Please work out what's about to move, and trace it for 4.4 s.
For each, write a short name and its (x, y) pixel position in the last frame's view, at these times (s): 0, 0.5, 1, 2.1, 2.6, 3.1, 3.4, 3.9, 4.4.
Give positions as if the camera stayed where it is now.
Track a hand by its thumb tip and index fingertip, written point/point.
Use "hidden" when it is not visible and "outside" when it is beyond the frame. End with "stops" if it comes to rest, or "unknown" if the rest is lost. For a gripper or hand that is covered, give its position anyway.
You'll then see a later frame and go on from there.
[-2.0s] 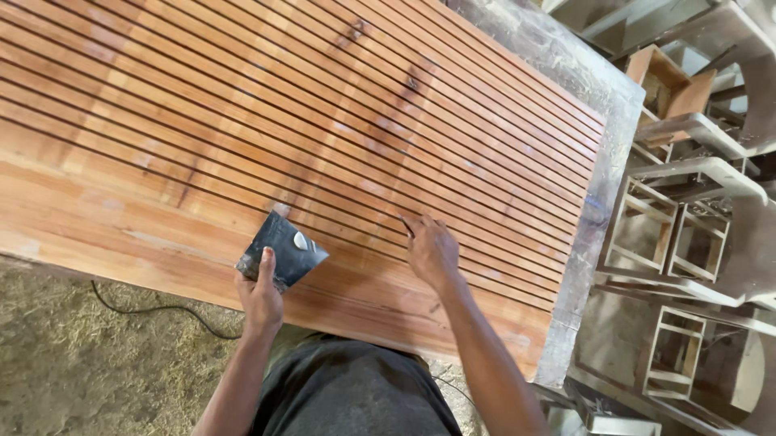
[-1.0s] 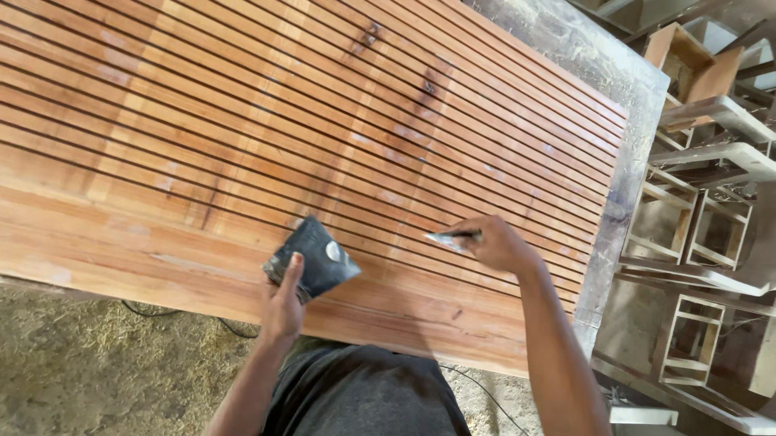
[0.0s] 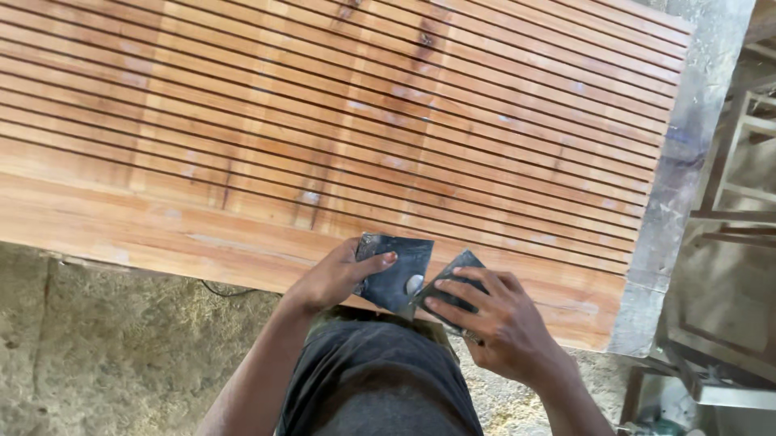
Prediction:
dark metal scraper with a blob of putty: (394, 271) (304, 197) (287, 176) (302, 181) (305, 182) (309, 183) (303, 179) (308, 187) (309, 187)
dark metal scraper: (452, 291) (416, 246) (381, 218) (384, 227) (386, 238) (375, 215) (455, 229) (421, 219) (422, 222)
left hand: (390, 260)/(393, 261) (293, 188)/(306, 181) (278, 167)/(291, 168) (295, 170)/(306, 174) (298, 171)/(306, 174) (303, 172)/(311, 176) (295, 169)/(301, 174) (301, 175)/(311, 180) (302, 176)/(316, 178)
right hand: (466, 325)/(426, 300) (433, 246)/(433, 236) (399, 222)/(398, 213) (404, 235)/(403, 229) (407, 244)/(404, 237) (405, 208)/(396, 212) (465, 234)/(474, 218) (406, 239)/(408, 206) (408, 247)/(404, 211)

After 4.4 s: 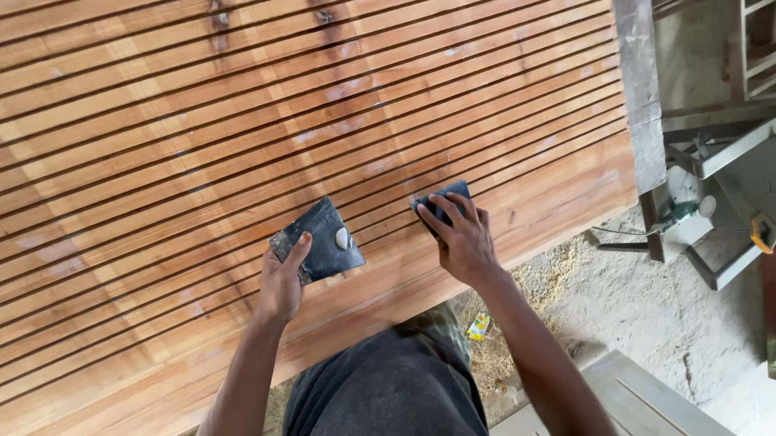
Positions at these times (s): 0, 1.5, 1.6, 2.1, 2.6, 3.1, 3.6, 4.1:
dark metal scraper with a blob of putty: (318, 242) (320, 246) (316, 246) (301, 256) (313, 255) (317, 262) (307, 250) (314, 253)
dark metal scraper: (441, 206) (435, 185) (425, 183) (422, 198) (431, 225) (426, 221) (446, 235) (436, 231)
left hand: (305, 237)/(316, 229) (308, 240)/(322, 238) (305, 241)/(319, 241) (288, 247)/(302, 245) (302, 247)/(315, 248) (305, 254)/(318, 249) (296, 243)/(309, 244) (302, 247)/(315, 246)
right hand: (441, 236)/(420, 207) (453, 188)/(427, 182) (447, 184)/(422, 179) (441, 189)/(419, 195) (446, 231)/(425, 220) (441, 210)/(425, 212) (458, 241)/(439, 229) (454, 238)/(431, 226)

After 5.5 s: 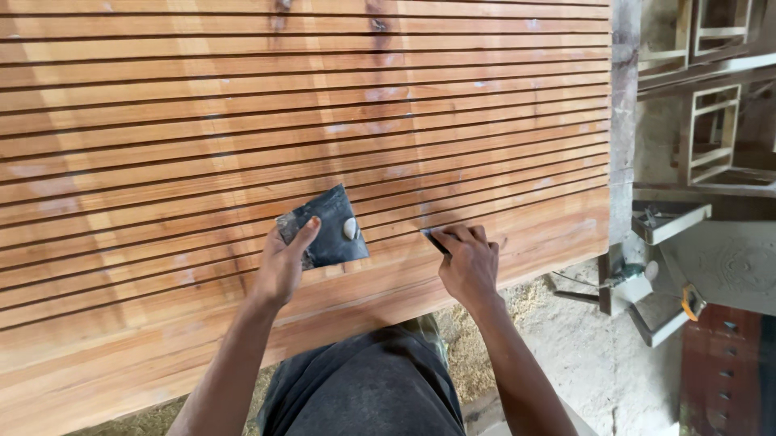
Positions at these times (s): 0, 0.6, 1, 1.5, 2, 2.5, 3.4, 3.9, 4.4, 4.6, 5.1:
dark metal scraper with a blob of putty: (324, 229) (331, 237) (363, 264) (263, 207) (251, 219) (252, 219) (261, 221) (338, 258) (368, 255) (322, 235) (240, 186)
dark metal scraper: (436, 241) (431, 249) (421, 270) (391, 269) (385, 260) (387, 265) (368, 288) (404, 259) (433, 273) (418, 272) (424, 200)
left hand: (316, 222)/(325, 230) (326, 224)/(336, 233) (361, 247)/(366, 245) (250, 206)/(261, 211) (239, 223)/(245, 212) (242, 219)/(244, 204) (248, 214)/(256, 202) (323, 253)/(341, 247) (363, 246)/(367, 251) (313, 223)/(325, 216) (224, 185)/(232, 178)
right hand: (450, 252)/(433, 239) (444, 256)/(430, 240) (432, 292)/(404, 277) (404, 276)/(378, 263) (386, 282)/(370, 250) (381, 299)/(368, 260) (381, 297)/(362, 275) (409, 279)/(391, 261) (436, 305)/(403, 283) (433, 298)/(397, 282) (439, 197)/(430, 184)

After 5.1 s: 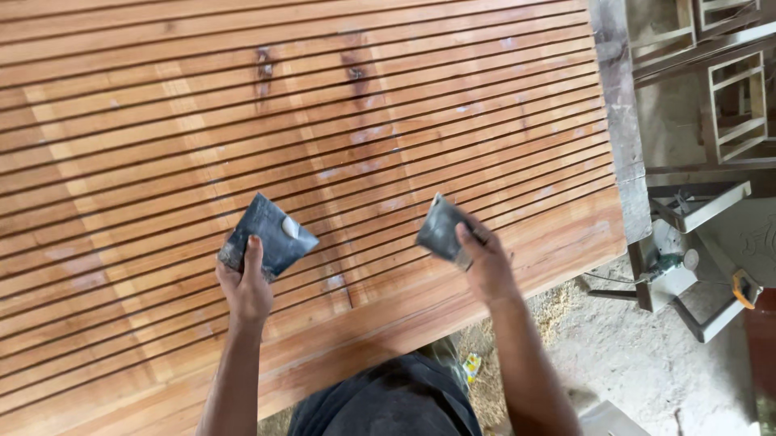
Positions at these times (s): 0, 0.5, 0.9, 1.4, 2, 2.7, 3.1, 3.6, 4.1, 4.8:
dark metal scraper with a blob of putty: (268, 239) (276, 237) (279, 236) (277, 237) (283, 234) (284, 232) (284, 232) (285, 234) (283, 233) (293, 232)
dark metal scraper: (446, 231) (416, 255) (408, 249) (431, 236) (414, 235) (408, 211) (458, 193) (438, 198) (430, 194) (432, 205)
left hand: (254, 239)/(260, 231) (268, 237)/(266, 222) (269, 237)/(267, 222) (268, 236)/(268, 222) (274, 234)/(273, 222) (276, 231)/(275, 215) (276, 234)/(275, 219) (279, 235)/(278, 220) (276, 236)/(276, 219) (285, 234)/(285, 218)
right hand: (462, 228)/(451, 215) (439, 249)/(431, 242) (430, 246)/(424, 239) (448, 235)/(450, 218) (433, 232)/(427, 222) (435, 196)/(433, 191) (466, 212)/(456, 187) (442, 219)/(428, 197) (447, 184)/(423, 187) (456, 214)/(429, 199)

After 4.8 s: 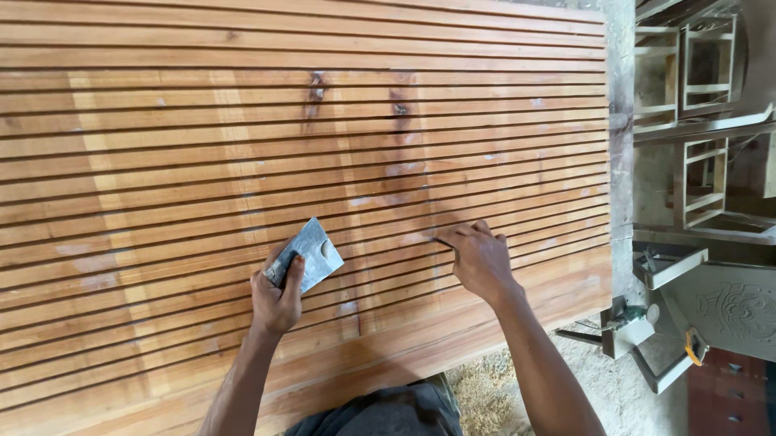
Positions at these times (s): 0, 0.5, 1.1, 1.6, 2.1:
dark metal scraper with a blob of putty: (306, 257) (341, 281) (481, 391) outside (592, 428)
dark metal scraper: (441, 240) (426, 281) (572, 373) (644, 407) (616, 435)
left hand: (299, 259)/(299, 242) (319, 282)/(331, 269) (474, 372)/(468, 357) (629, 433)/(596, 393) (597, 427)/(582, 420)
right hand: (465, 251)/(439, 234) (444, 304)/(432, 277) (586, 351)/(588, 333) (631, 396)/(641, 385) (603, 433)/(618, 417)

